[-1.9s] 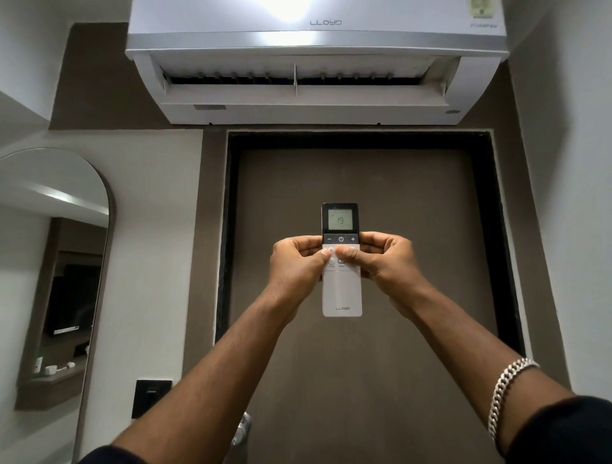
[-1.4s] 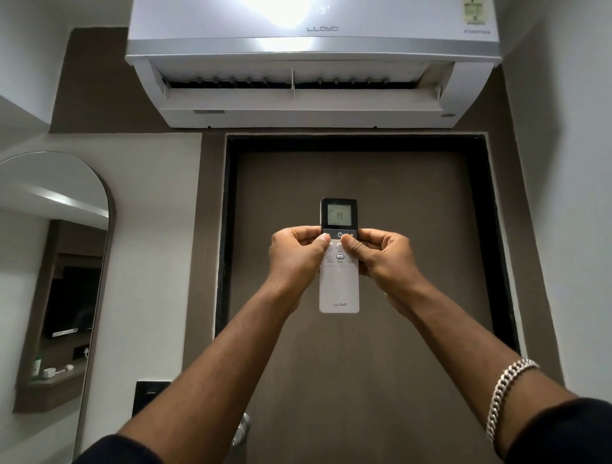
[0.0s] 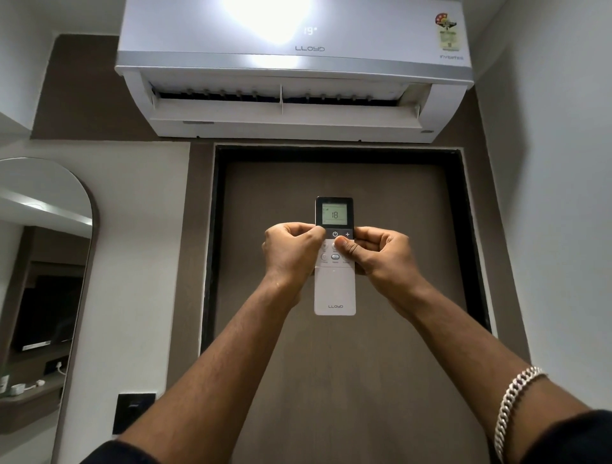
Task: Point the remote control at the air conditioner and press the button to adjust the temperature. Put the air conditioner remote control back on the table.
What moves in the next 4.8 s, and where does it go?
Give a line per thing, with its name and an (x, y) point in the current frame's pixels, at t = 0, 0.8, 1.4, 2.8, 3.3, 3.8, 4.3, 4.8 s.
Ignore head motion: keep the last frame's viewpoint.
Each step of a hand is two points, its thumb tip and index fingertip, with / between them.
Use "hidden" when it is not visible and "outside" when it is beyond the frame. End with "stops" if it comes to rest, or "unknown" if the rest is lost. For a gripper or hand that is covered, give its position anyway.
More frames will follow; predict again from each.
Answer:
white air conditioner remote control: (335, 256) (340, 259) (342, 253) (356, 261) (410, 410) outside hidden hidden
left hand: (319, 229)/(320, 235) (324, 233)/(325, 239) (325, 229)/(328, 233) (340, 238)/(342, 239) (404, 400)/(410, 392) outside unknown
right hand: (337, 240)/(341, 230) (343, 245)/(344, 233) (347, 239)/(344, 225) (361, 248)/(362, 234) (420, 414)/(420, 399) outside unknown

